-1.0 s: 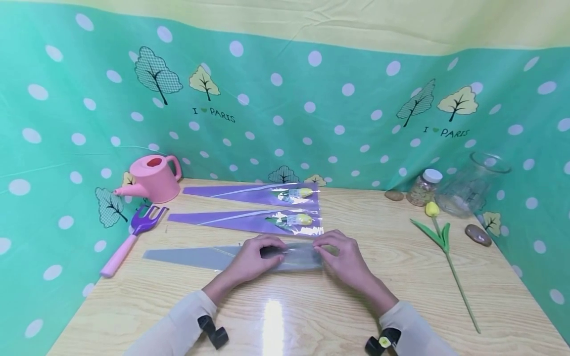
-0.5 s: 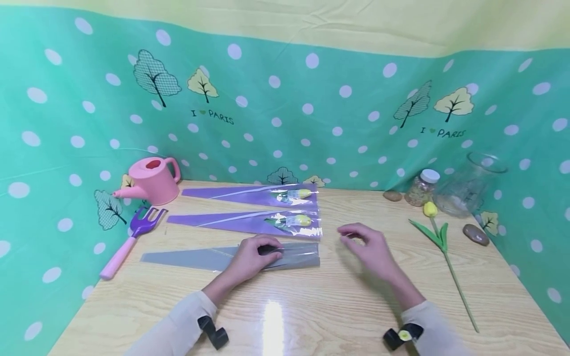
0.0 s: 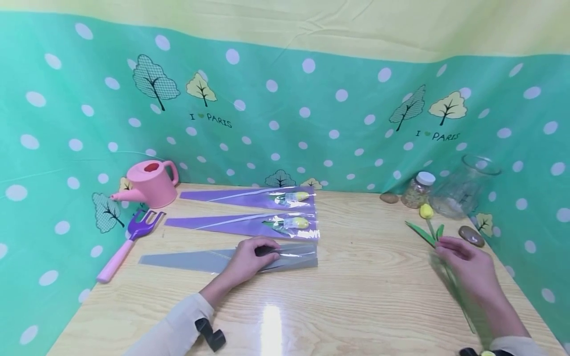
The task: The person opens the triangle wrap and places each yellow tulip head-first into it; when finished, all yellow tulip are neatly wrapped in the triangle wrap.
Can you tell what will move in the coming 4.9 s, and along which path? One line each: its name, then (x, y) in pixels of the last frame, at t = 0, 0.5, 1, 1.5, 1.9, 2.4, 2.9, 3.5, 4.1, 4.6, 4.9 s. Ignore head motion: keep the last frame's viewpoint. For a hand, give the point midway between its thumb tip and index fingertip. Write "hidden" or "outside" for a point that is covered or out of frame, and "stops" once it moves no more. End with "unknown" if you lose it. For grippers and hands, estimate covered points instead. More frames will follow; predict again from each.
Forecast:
yellow tulip with green stem: (442, 256) (442, 256) (442, 258) (430, 244) (419, 230) (397, 230) (359, 238) (340, 249) stops
right hand: (435, 246) (447, 264) (448, 262) unknown

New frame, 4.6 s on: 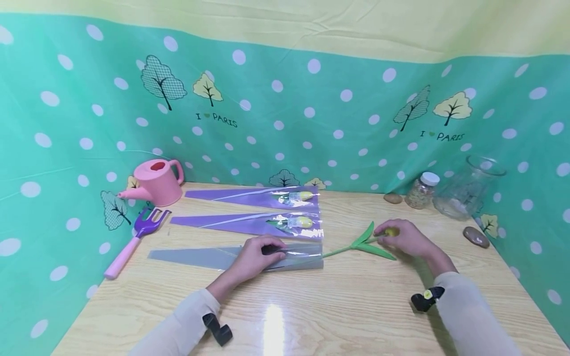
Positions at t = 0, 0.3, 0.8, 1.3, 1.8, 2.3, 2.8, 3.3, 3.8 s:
yellow tulip with green stem: (346, 248) (342, 248) (322, 248) (302, 251) (303, 251) (301, 251) (287, 251) (276, 251) (267, 252)
right hand: (376, 238) (372, 243) (353, 248) (333, 254) (346, 252) (356, 252) (343, 250) (332, 250) (323, 251)

